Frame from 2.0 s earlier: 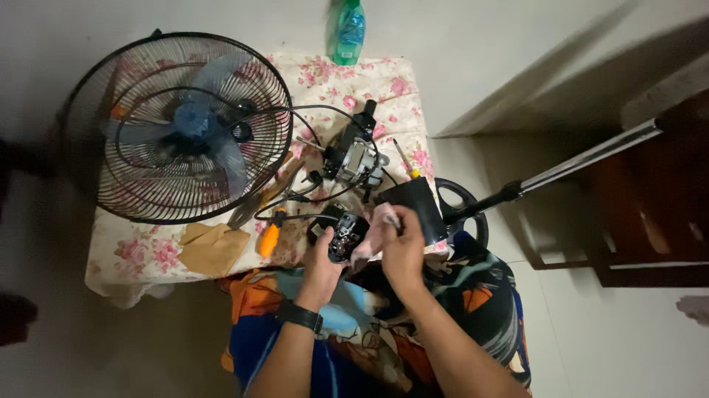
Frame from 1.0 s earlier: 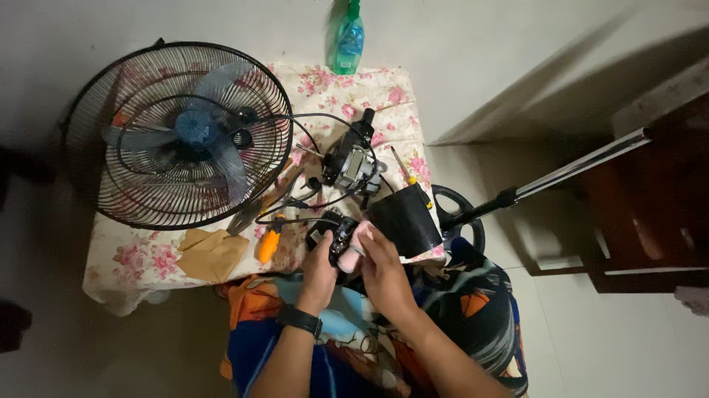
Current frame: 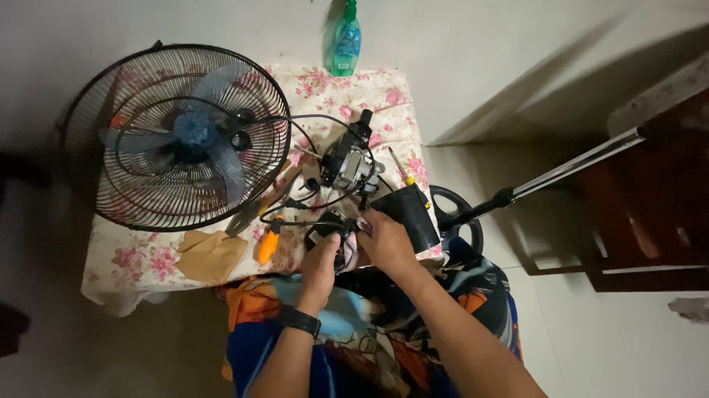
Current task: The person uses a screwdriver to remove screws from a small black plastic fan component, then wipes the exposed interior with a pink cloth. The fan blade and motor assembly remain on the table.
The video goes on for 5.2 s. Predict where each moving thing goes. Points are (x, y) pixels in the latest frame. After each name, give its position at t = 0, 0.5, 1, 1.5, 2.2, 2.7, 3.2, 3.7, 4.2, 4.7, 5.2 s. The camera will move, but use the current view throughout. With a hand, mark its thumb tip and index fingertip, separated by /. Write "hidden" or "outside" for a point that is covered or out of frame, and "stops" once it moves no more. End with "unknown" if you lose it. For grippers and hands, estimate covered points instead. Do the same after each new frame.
pink cloth: (353, 245) (352, 253) (361, 238) (342, 244) (354, 268) (355, 264) (358, 267) (355, 258) (355, 262) (358, 254) (359, 256)
left hand: (333, 239)/(340, 237) (326, 260)/(330, 229) (331, 261)/(326, 228) (323, 236)/(331, 233) (315, 234)/(326, 229) (318, 233)/(335, 236) (320, 234)/(340, 236) (324, 235)/(339, 248) (330, 233)/(351, 246) (341, 250)/(344, 236) (328, 244)/(338, 237)
right hand: (360, 234)/(364, 219) (364, 240)/(361, 229) (381, 229)/(381, 223) (353, 247)/(346, 231) (367, 268)/(360, 254) (339, 287)/(333, 261) (348, 285)/(340, 266) (337, 284)/(332, 251) (355, 284)/(346, 253) (360, 256)/(362, 227) (368, 266)/(367, 243)

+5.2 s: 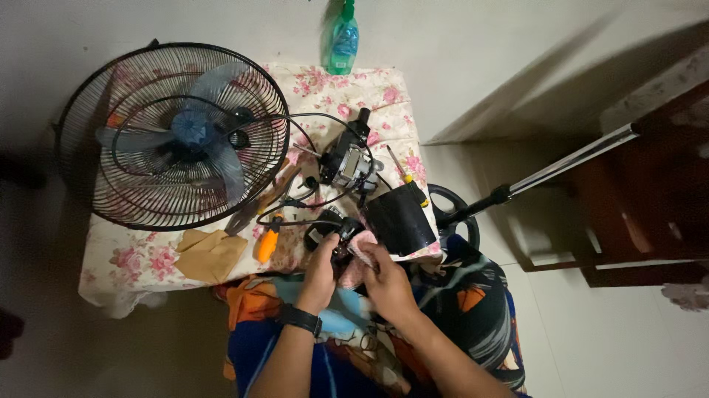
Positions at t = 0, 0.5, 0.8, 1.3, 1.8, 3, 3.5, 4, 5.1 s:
pink cloth: (358, 255) (362, 267) (361, 282) (401, 291) (402, 283) (404, 286) (402, 268) (398, 260) (389, 262)
left hand: (327, 244)/(337, 237) (337, 248)/(334, 230) (324, 232)/(343, 234) (337, 239)/(343, 235) (347, 257)/(338, 243) (348, 257)/(339, 248) (338, 246)/(343, 248) (341, 249)/(336, 240) (342, 254)/(342, 259)
right hand: (367, 265)/(365, 242) (369, 267)/(362, 258) (372, 274)/(369, 272) (408, 279)/(407, 281) (407, 271)/(414, 242) (415, 273)/(409, 263) (415, 260)/(406, 252) (411, 257)/(406, 244) (380, 283)/(378, 260)

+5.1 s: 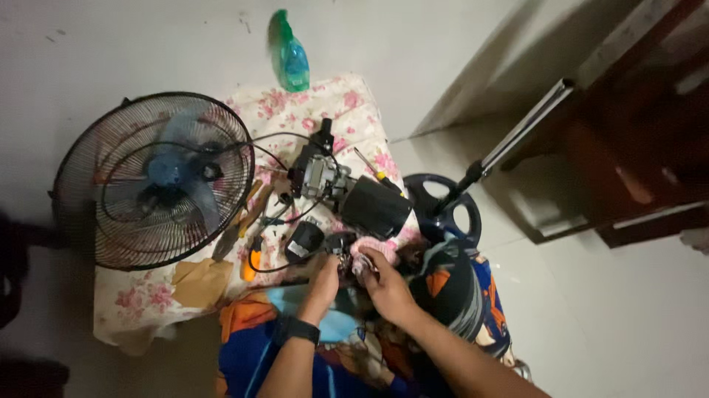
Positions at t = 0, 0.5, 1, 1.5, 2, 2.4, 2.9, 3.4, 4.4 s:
pink cloth: (371, 253) (369, 252) (379, 255) (373, 255) (386, 243) (370, 245) (368, 235) (380, 239) (366, 256)
left hand: (333, 254)/(337, 259) (331, 249)/(340, 247) (323, 238)/(340, 237) (320, 237)/(340, 239) (324, 237)/(345, 239) (321, 238)/(338, 237) (329, 241)/(328, 239) (329, 246)/(331, 244) (317, 238)/(327, 241)
right hand: (365, 274)/(360, 253) (367, 273)/(361, 250) (391, 255)/(383, 247) (365, 276)/(360, 255) (398, 250)/(394, 231) (378, 252)/(373, 231) (353, 254)/(348, 232) (359, 251)/(351, 230) (348, 291)/(338, 267)

